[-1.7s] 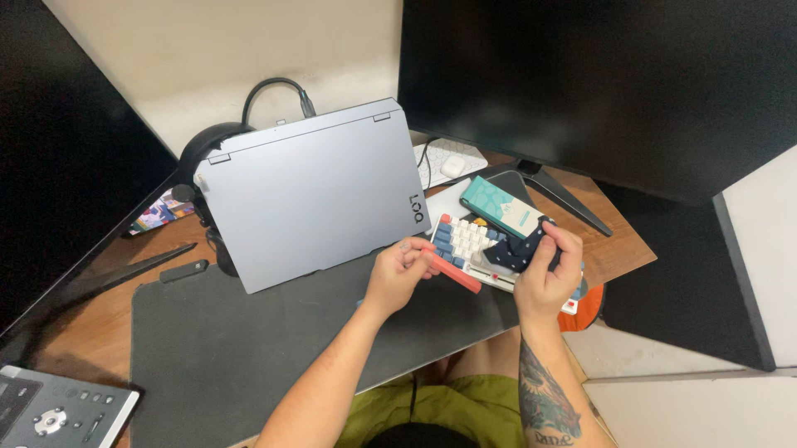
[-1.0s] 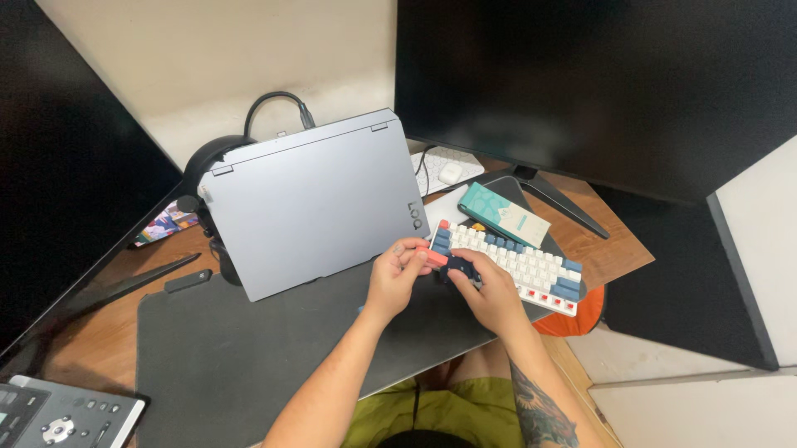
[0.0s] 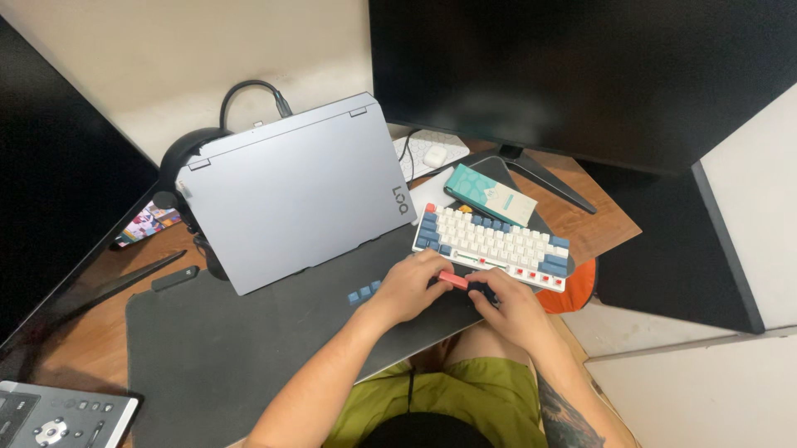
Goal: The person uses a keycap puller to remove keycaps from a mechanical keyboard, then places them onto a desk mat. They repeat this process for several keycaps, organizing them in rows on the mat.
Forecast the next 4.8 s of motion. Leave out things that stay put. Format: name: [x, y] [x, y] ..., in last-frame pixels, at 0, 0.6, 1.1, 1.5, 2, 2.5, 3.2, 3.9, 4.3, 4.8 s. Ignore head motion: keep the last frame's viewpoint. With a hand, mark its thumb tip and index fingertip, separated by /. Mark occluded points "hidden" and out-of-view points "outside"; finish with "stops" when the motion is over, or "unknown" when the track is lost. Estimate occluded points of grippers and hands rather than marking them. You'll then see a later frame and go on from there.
coral spacebar keycap: [453, 280] [486, 257] [488, 260] [486, 262] [488, 265] [477, 267] stops
dark dotted cleaning cloth: [482, 292] [542, 284] [520, 296] [518, 295] [514, 292] [416, 285] [385, 318] [371, 295] [372, 311] [389, 326]
small blue keycap: [354, 297] [354, 297] [354, 297] [354, 297] [354, 297] [354, 297] [346, 301] [337, 305] [361, 293] [377, 297]
left hand: [448, 286]/[446, 274] [460, 256]/[464, 246] [464, 260]/[466, 253] [464, 260]/[464, 259] [466, 282]/[476, 260] [407, 295]/[406, 277] [344, 340]/[342, 320] [332, 320]/[327, 310] [354, 305]/[356, 289] [373, 307]/[376, 288]
right hand: [472, 297]/[470, 279] [539, 280]/[541, 268] [515, 291]/[507, 269] [514, 292]/[508, 272] [507, 291]/[504, 275] [420, 290]/[415, 272] [390, 326]/[377, 302] [371, 297]/[373, 279] [370, 315]/[359, 298] [388, 327]/[379, 310]

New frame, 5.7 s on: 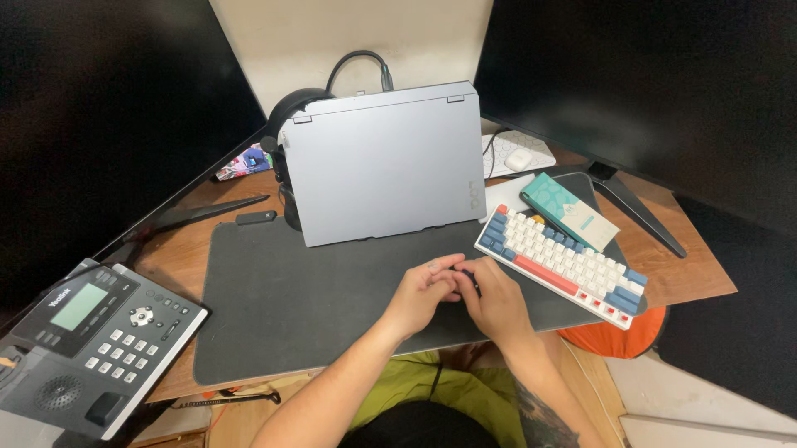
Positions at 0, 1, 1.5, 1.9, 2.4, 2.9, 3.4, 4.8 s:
dark dotted cleaning cloth: [471, 283] [636, 333] [617, 333] [616, 328] [611, 321] [520, 270] [440, 212] hidden
small blue keycap: hidden [622, 301] [608, 296] [600, 298] [589, 301] [578, 304] stops
small blue keycap: [420, 276] [420, 276] [420, 276] [420, 276] [420, 276] [422, 248] [424, 220] hidden
left hand: [451, 280]/[464, 259] [613, 302]/[624, 292] [601, 298]/[612, 288] [600, 299]/[609, 287] [599, 298]/[608, 281] [439, 265]/[431, 252] [421, 229]/[414, 218] [401, 224]/[409, 202]
right hand: [461, 276]/[464, 266] [622, 327]/[644, 298] [608, 328]/[617, 295] [609, 325]/[612, 295] [606, 319]/[607, 295] [504, 268]/[512, 240] [436, 205]/[445, 190] [410, 223]/[407, 207]

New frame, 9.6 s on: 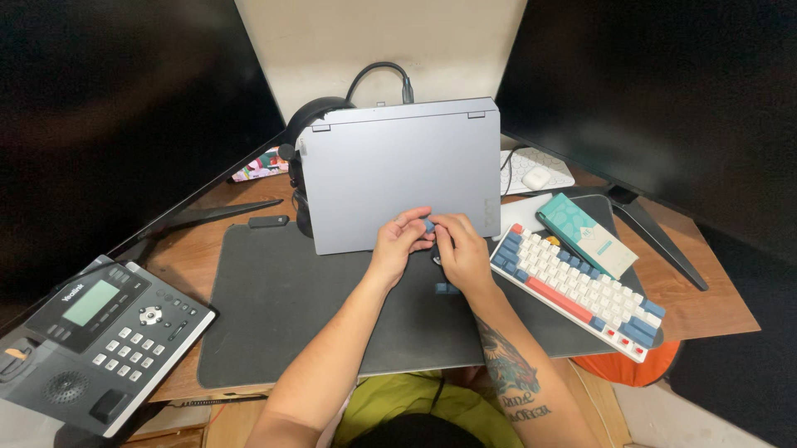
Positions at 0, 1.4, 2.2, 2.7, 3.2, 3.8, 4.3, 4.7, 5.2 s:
dark dotted cleaning cloth: [438, 254] [681, 333] [639, 342] [627, 330] [472, 265] [440, 242] [430, 246] [426, 261] [423, 259]
small blue keycap: [430, 225] hidden hidden hidden [606, 323] stops
left hand: [421, 224]/[428, 212] [604, 322]/[624, 284] [607, 324]/[627, 295] [591, 325]/[616, 297] [441, 297]/[440, 275] [426, 240]/[427, 231] [418, 240]/[422, 225] [420, 243]/[419, 217] [416, 243]/[418, 217]
right hand: [440, 228]/[435, 217] [663, 317]/[678, 311] [630, 331]/[637, 320] [616, 321]/[621, 310] [454, 264]/[478, 250] [431, 226]/[435, 225] [425, 234]/[423, 223] [426, 233]/[426, 235] [422, 236]/[423, 229]

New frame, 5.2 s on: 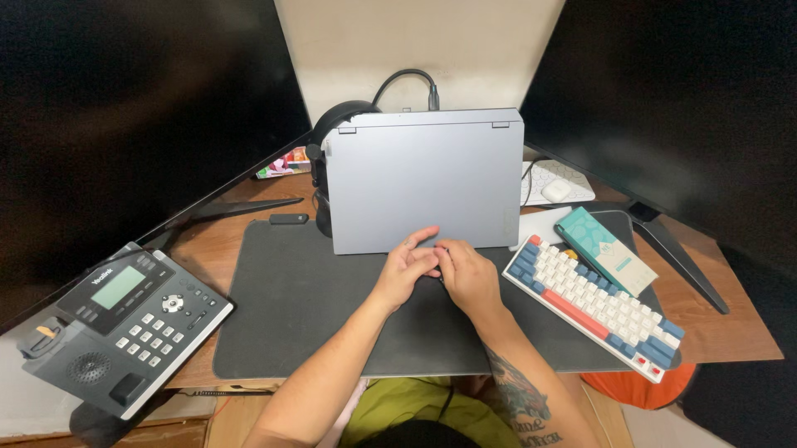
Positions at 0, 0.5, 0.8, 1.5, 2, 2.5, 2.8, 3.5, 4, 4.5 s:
dark dotted cleaning cloth: [440, 273] [445, 263] [449, 257] [444, 277] [456, 260] [451, 264] [461, 259] [451, 259] [463, 262] [591, 306]
small blue keycap: hidden hidden hidden [443, 256] [439, 250] [439, 253] [443, 254] [434, 245] [446, 247] [565, 282]
left hand: [433, 256]/[436, 229] [432, 257]/[435, 224] [433, 256]/[437, 228] [441, 261]/[445, 241] [433, 254]/[437, 243] [432, 253]/[437, 245] [436, 256]/[440, 248] [426, 246]/[429, 239] [439, 249]/[440, 238] [565, 288]/[576, 274]
right hand: [440, 250]/[441, 243] [439, 252]/[437, 240] [439, 250]/[442, 243] [450, 244]/[444, 236] [453, 248]/[461, 240] [446, 247]/[453, 241] [451, 244]/[458, 242] [439, 252]/[441, 239] [450, 256]/[454, 240] [574, 293]/[586, 281]

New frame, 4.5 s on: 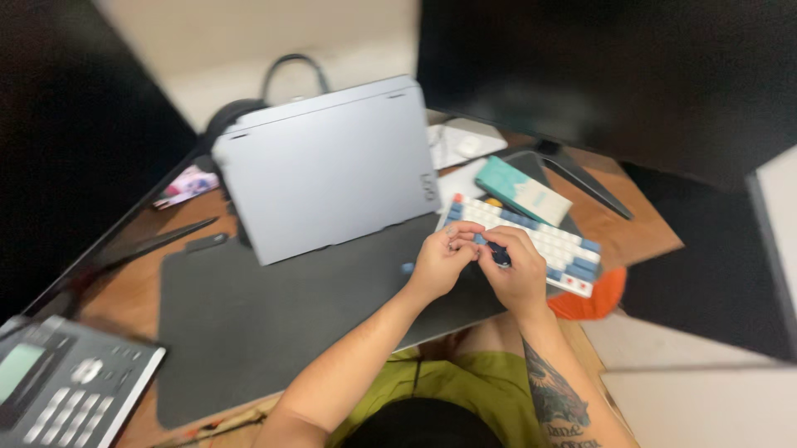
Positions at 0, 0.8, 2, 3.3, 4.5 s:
dark dotted cleaning cloth: [498, 255] [595, 293] [387, 246] [352, 220] [358, 221]
small blue keycap: [479, 239] hidden [557, 281] stops
small blue keycap: [407, 268] [407, 268] hidden [348, 219] [352, 217]
left hand: [477, 245]/[483, 229] [559, 290]/[572, 260] [387, 278]/[383, 262] [342, 219]/[346, 204] [345, 219]/[349, 204]
right hand: [482, 247]/[489, 233] [582, 288]/[585, 276] [375, 249]/[375, 230] [341, 221]/[346, 211] [350, 215]/[352, 210]

